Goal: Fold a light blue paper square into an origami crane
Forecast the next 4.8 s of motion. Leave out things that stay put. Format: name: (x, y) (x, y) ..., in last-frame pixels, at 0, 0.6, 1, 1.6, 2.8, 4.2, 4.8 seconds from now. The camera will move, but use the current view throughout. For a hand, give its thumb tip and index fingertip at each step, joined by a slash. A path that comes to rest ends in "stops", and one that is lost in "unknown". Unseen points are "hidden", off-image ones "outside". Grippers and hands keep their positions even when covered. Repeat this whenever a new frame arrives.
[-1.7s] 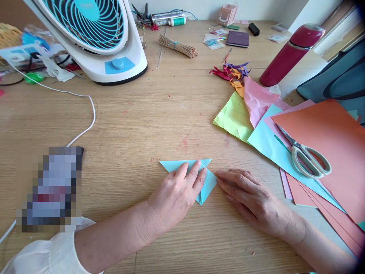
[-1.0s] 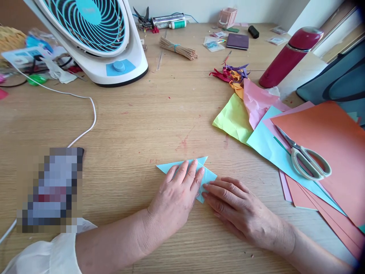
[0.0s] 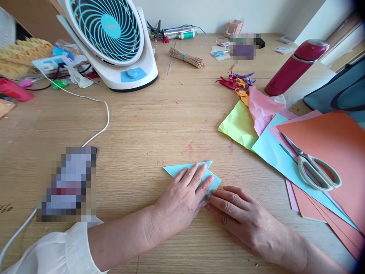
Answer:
light blue folded origami paper: (197, 175) (202, 180) (205, 175) (206, 179) (194, 189) (196, 195) (195, 194)
left hand: (207, 198)/(213, 178) (208, 208)/(211, 193) (202, 197)/(211, 198) (204, 186)/(197, 148) (185, 167)/(189, 172) (188, 176)/(189, 184) (188, 176)/(189, 183)
right hand: (225, 220)/(206, 210) (214, 170)/(211, 167) (216, 175)/(217, 173) (212, 178)/(217, 184) (211, 187)/(202, 189) (200, 191)/(193, 184) (200, 191)/(191, 184)

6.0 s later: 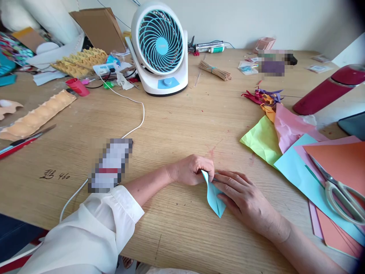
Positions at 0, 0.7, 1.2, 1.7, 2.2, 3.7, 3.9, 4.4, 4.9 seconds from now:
light blue folded origami paper: (214, 196) (215, 195) (215, 196) (215, 195) (213, 195) (211, 184) (210, 188) (208, 190) (207, 186)
left hand: (210, 179)/(209, 186) (212, 179)/(210, 185) (215, 179)/(211, 186) (213, 179)/(211, 185) (210, 180)/(210, 186) (204, 169)/(202, 168) (209, 167)/(203, 163) (208, 173)/(202, 167) (207, 169)/(203, 163)
right hand: (221, 193)/(211, 184) (222, 194)/(212, 185) (222, 195)/(211, 184) (223, 195)/(212, 185) (221, 194)/(209, 181) (221, 195)/(216, 185) (224, 194)/(214, 183) (227, 192)/(215, 187) (228, 193)/(216, 190)

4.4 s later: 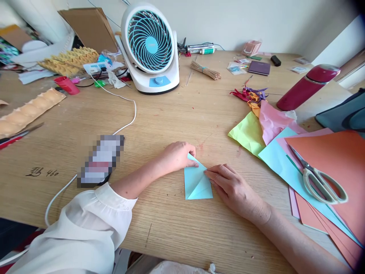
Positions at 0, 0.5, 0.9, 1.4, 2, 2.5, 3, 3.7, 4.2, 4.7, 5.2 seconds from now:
light blue folded origami paper: (197, 181) (196, 178) (196, 179) (196, 177) (198, 179) (202, 181) (208, 186) (209, 187) (211, 194) (210, 188) (211, 189)
left hand: (197, 165)/(192, 160) (196, 161)/(193, 157) (199, 169)/(200, 146) (200, 167)/(201, 146) (201, 167)/(202, 140) (202, 165)/(204, 161) (203, 171)/(206, 176) (203, 183)/(211, 179) (204, 185)/(211, 181) (199, 189)/(209, 183) (196, 192)/(207, 185)
right hand: (214, 181)/(203, 178) (215, 182)/(204, 180) (215, 183)/(204, 179) (215, 182)/(205, 180) (217, 183)/(208, 183) (220, 179)/(209, 174) (220, 176)/(211, 172) (214, 188)/(211, 175) (219, 191)/(207, 175) (219, 184)/(209, 176) (220, 187)/(209, 181)

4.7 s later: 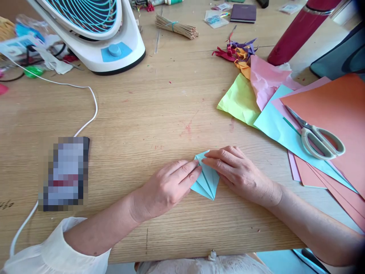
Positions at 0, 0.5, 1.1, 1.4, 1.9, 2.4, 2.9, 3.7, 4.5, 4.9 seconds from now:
left hand: (193, 180)/(203, 170) (191, 183)/(202, 172) (192, 182)/(203, 173) (192, 183)/(203, 173) (192, 185)/(202, 175) (192, 186)/(202, 175) (193, 186)/(202, 174) (194, 193)/(200, 175) (188, 175)/(198, 168) (190, 178)/(200, 168)
right hand: (215, 168)/(203, 162) (216, 172)/(203, 167) (220, 182)/(205, 176) (220, 181)/(205, 174) (221, 185)/(209, 182) (223, 192)/(209, 188) (226, 196)/(208, 191) (227, 200)/(208, 193) (225, 199)/(208, 194) (226, 198)/(208, 193)

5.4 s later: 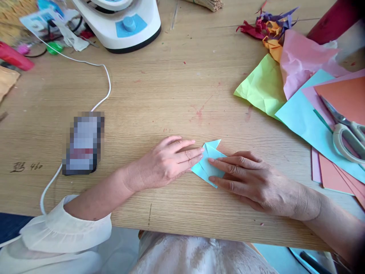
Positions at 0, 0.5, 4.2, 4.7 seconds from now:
light blue folded origami paper: (209, 164) (209, 164) (195, 167) (220, 152)
left hand: (189, 166)/(204, 162) (175, 169)/(197, 169) (145, 223)/(152, 215) (223, 139)/(209, 143)
right hand: (229, 190)/(212, 182) (230, 190)/(212, 182) (217, 153)/(212, 150) (223, 143)/(222, 134)

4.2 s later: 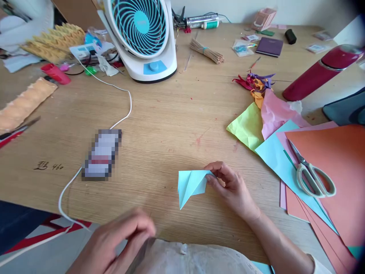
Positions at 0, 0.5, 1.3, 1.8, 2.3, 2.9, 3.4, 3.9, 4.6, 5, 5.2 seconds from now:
light blue folded origami paper: (191, 185) (211, 176) (205, 163) (196, 182) (195, 182) (195, 182) (194, 180) (194, 177) stops
left hand: (149, 226)/(155, 220) (214, 167)/(204, 167) (205, 150)/(197, 155) (203, 168)/(202, 173) (199, 167)/(202, 169) (188, 197)/(191, 197) (188, 192)/(187, 196) (186, 189)/(184, 194) (183, 187)/(186, 190) (177, 206)/(189, 195) (176, 205)/(190, 193)
right hand: (209, 176)/(205, 173) (214, 169)/(214, 162) (206, 180)/(212, 189) (214, 178)/(202, 169) (209, 182)/(202, 183) (207, 190)/(202, 191) (204, 183)/(206, 187) (203, 180)/(206, 184) (203, 179)/(202, 181) stops

